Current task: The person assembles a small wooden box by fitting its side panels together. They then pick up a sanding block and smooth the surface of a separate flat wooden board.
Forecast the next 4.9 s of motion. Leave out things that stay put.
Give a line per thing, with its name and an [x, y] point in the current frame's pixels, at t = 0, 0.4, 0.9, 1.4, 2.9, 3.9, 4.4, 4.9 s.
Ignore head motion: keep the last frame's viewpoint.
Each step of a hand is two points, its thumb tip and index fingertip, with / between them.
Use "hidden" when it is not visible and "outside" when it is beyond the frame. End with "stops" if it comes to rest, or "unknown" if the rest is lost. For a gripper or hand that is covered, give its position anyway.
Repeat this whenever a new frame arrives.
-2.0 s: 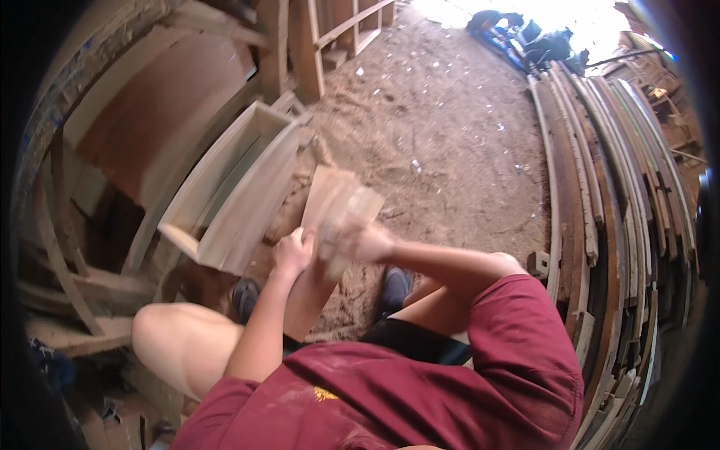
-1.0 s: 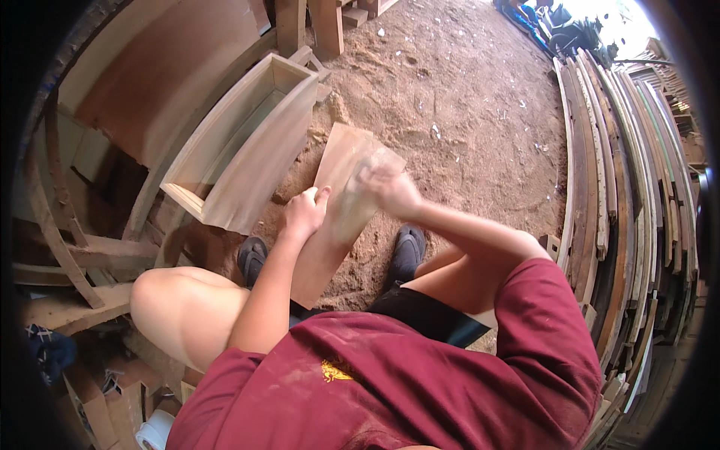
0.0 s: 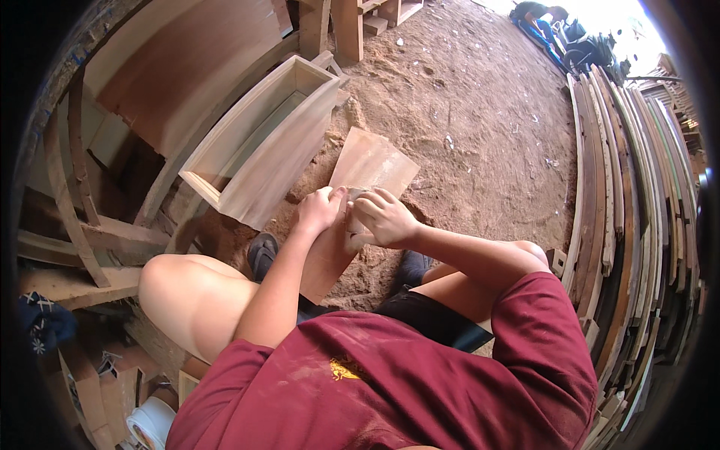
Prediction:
small sanding block: [356, 209] [356, 214] [376, 177] [392, 169] [375, 197] [403, 157] [370, 197] [359, 210]
right hand: [361, 238]/[355, 207] [366, 232]/[359, 205] [385, 199]/[371, 182] [391, 189]/[381, 171] [379, 213]/[368, 203] [399, 182]/[392, 168] [383, 206]/[372, 197] [376, 216]/[361, 208]

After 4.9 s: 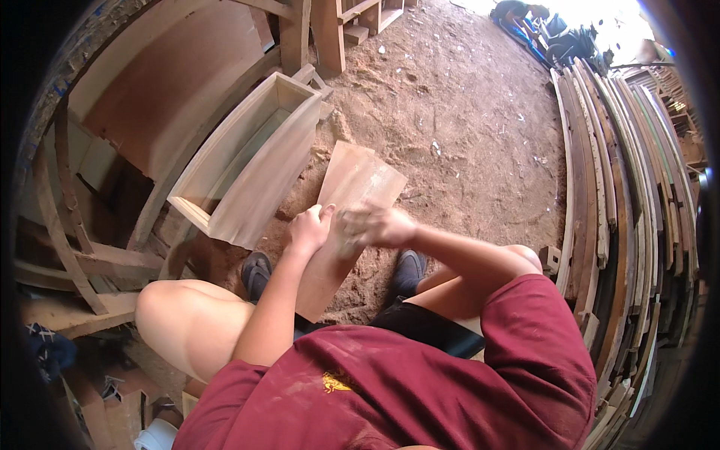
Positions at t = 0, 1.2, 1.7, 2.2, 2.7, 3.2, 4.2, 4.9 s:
small sanding block: [349, 225] [359, 216] [376, 170] [347, 187] [366, 163] [355, 201] [384, 174] [380, 183]
right hand: [365, 230]/[350, 223] [370, 228]/[359, 222] [378, 195]/[369, 185] [355, 197]/[351, 189] [370, 182]/[361, 170] [365, 214]/[355, 199] [384, 197]/[374, 181] [384, 204]/[373, 194]

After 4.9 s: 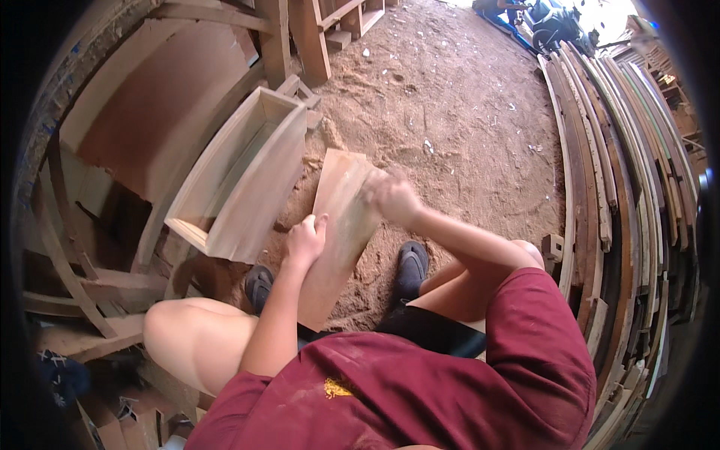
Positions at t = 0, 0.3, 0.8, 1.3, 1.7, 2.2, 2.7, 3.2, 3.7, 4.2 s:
small sanding block: [372, 188] [366, 195] [380, 176] [363, 204] [340, 206] [358, 168] [399, 185] [350, 225] [356, 219] [378, 174]
right hand: [378, 208]/[366, 199] [369, 218]/[358, 207] [387, 194]/[378, 181] [367, 224]/[354, 212] [349, 227]/[330, 217] [363, 180]/[357, 168] [402, 186]/[402, 188] [361, 247]/[347, 239] [366, 230]/[349, 221] [383, 186]/[371, 172]

